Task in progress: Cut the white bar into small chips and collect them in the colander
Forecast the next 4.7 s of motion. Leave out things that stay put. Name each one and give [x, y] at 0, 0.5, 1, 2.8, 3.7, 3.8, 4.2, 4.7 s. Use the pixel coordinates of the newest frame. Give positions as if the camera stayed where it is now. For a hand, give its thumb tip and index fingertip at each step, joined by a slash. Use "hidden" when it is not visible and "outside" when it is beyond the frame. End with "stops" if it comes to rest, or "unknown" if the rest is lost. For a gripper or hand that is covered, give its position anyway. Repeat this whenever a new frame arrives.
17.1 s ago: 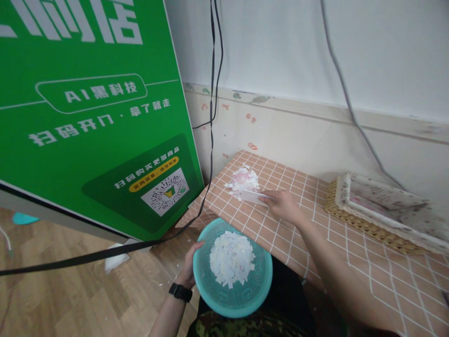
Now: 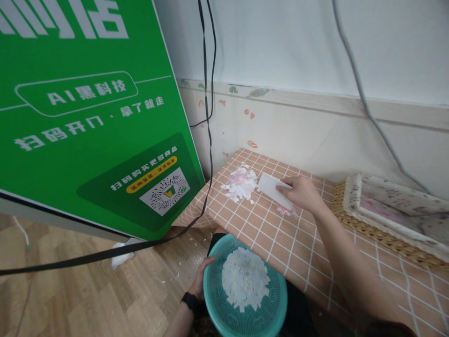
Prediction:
teal plastic colander: [246, 286] [246, 286] [246, 287] [256, 296] [278, 316] [278, 314] [278, 304] [275, 301]
flat white scraper card: [275, 190] [274, 190] [274, 193] [271, 215] [220, 244] [233, 232] [267, 194] [270, 194]
left hand: [215, 254]/[222, 250] [214, 257]/[222, 260] [214, 257]/[221, 261] [224, 261]/[232, 267] [245, 266]/[257, 271] unknown
right hand: [281, 186]/[278, 187] [280, 187]/[277, 186] [279, 190]/[274, 190] [280, 219]/[278, 223] [237, 253]/[229, 246] [246, 239]/[239, 234] [276, 198]/[274, 200] [280, 198]/[279, 200]

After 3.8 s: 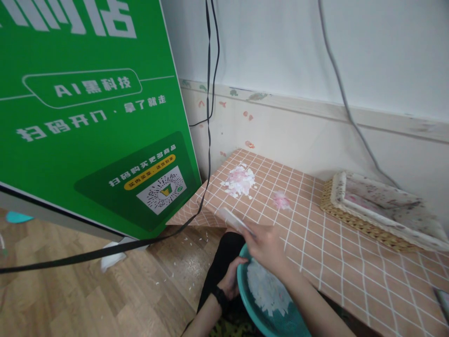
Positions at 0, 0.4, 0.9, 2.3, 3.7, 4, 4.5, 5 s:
teal plastic colander: [275, 297] [275, 289] [272, 286] [237, 270] [233, 267] stops
flat white scraper card: [235, 222] [265, 189] [267, 189] [264, 198] [258, 204] [259, 203] [255, 207] [256, 209]
right hand: [247, 228]/[241, 224] [273, 192]/[271, 194] [276, 192]/[275, 194] [275, 201]/[270, 200] [266, 208]/[264, 209] [267, 208]/[266, 210] [264, 212]/[262, 214] [265, 214]/[259, 213]

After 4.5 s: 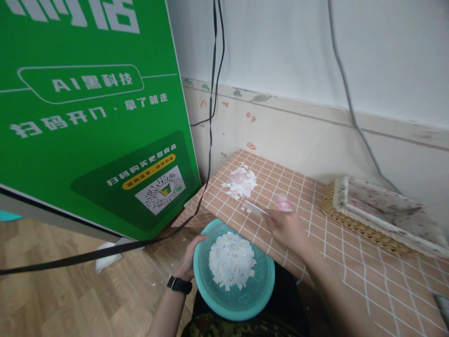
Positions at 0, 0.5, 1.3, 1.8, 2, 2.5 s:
teal plastic colander: [234, 270] [233, 270] [250, 280] [265, 288] [269, 292] [261, 284]
flat white scraper card: [258, 210] [259, 212] [263, 205] [242, 217] [251, 205] [251, 201]
left hand: [207, 237]/[212, 240] [207, 237]/[211, 240] [221, 248]/[227, 252] [234, 256]/[243, 260] [236, 260]/[247, 265] [230, 258]/[239, 261]
right hand: [267, 215]/[264, 217] [268, 217]/[262, 216] [272, 215]/[268, 212] [252, 220]/[246, 221] [259, 209]/[254, 207] [259, 205]/[254, 203]

